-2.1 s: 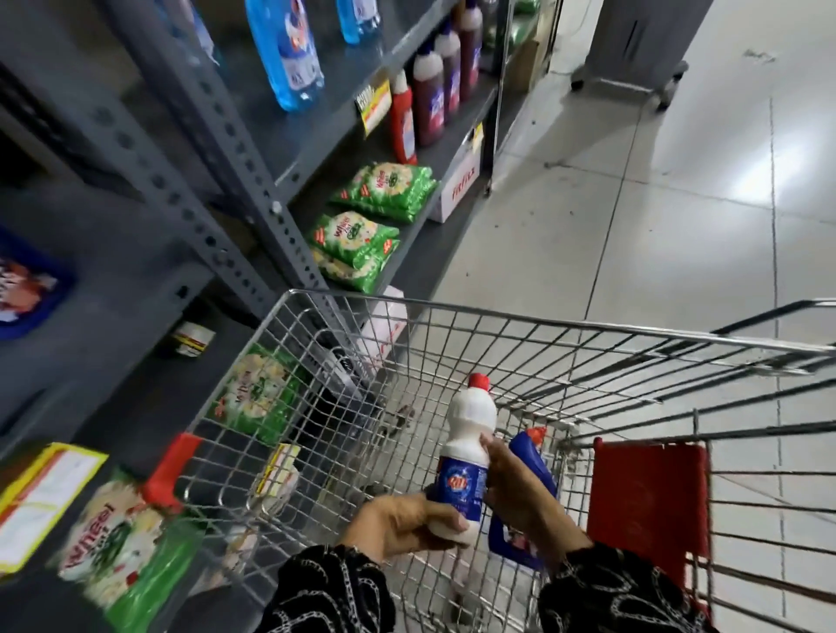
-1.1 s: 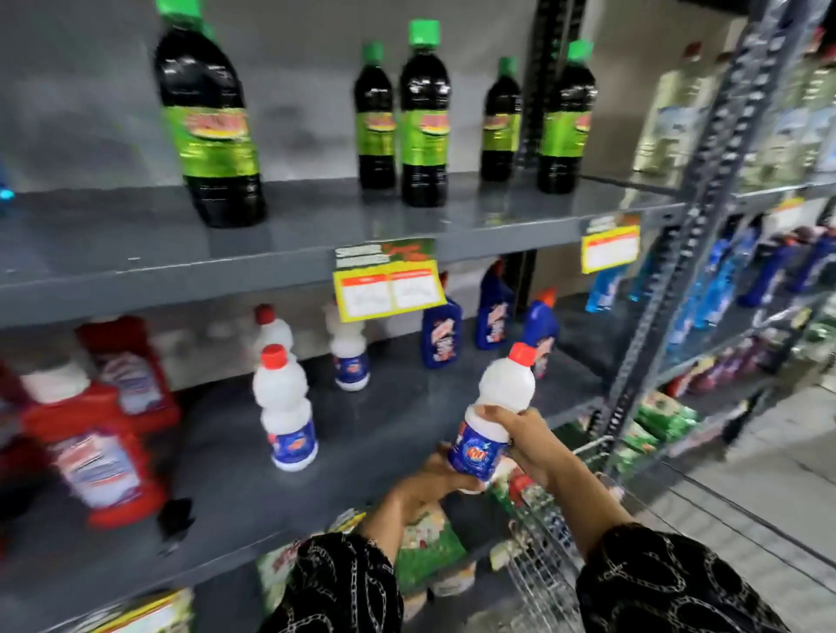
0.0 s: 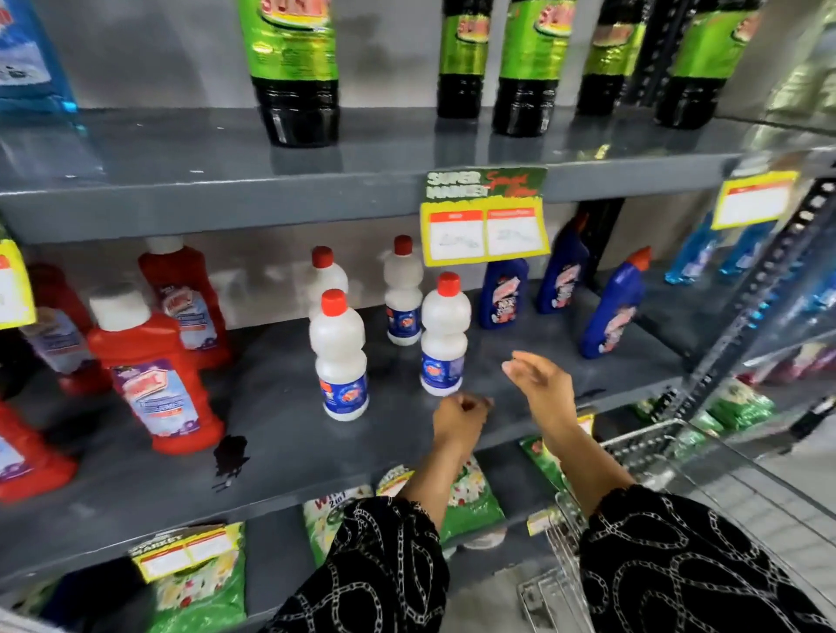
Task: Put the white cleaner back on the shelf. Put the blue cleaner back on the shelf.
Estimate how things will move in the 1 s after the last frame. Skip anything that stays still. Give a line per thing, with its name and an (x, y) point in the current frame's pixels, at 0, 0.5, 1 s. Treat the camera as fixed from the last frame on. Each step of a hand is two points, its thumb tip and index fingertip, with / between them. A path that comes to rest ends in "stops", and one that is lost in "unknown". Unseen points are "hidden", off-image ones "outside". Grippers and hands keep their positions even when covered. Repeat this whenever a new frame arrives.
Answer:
left hand: (491, 401)/(484, 413) (707, 519)/(702, 523) outside
right hand: (503, 368)/(510, 357) (740, 507)/(733, 504) outside

